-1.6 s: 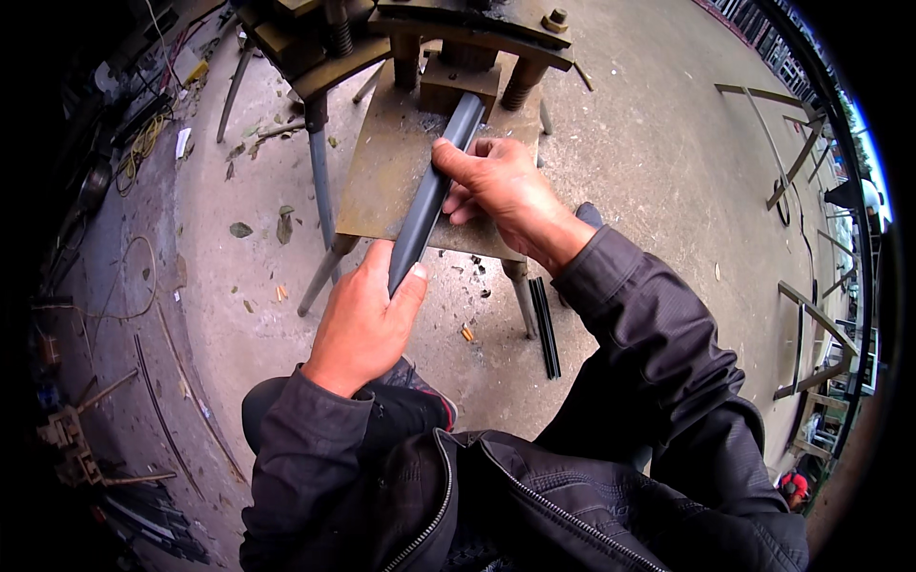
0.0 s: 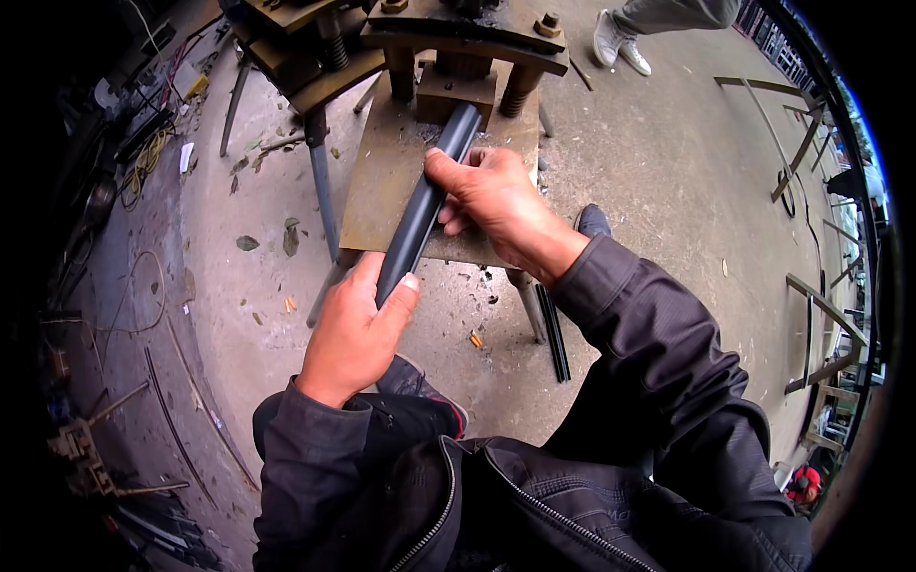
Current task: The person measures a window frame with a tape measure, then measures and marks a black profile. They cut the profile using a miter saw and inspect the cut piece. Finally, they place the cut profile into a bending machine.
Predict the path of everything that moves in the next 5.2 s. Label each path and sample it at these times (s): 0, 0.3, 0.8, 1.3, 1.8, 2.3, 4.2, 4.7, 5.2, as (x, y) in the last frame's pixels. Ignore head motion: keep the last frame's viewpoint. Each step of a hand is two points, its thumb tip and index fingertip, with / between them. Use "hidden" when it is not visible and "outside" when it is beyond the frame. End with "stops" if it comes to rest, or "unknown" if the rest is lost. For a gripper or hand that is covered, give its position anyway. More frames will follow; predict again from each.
left hand: (416, 280)/(406, 272) (415, 280)/(404, 278) (418, 283)/(409, 280) (416, 283)/(407, 280) (414, 282)/(405, 278) (409, 281)/(402, 283) (407, 281)/(400, 274) (407, 280)/(405, 274) (402, 288)/(395, 296)

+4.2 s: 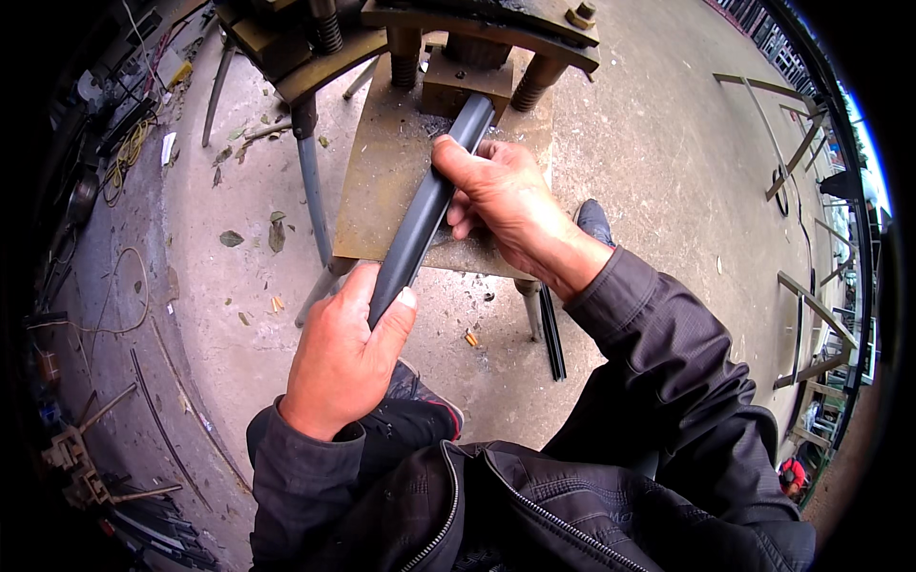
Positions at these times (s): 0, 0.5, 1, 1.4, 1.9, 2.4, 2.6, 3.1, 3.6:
left hand: (411, 296)/(402, 285) (412, 295)/(408, 286) (406, 303)/(396, 310) (401, 303)/(391, 300) (390, 299)/(387, 308) (409, 307)/(403, 309) (405, 306)/(398, 311) (387, 301)/(381, 306) (388, 298)/(385, 304)

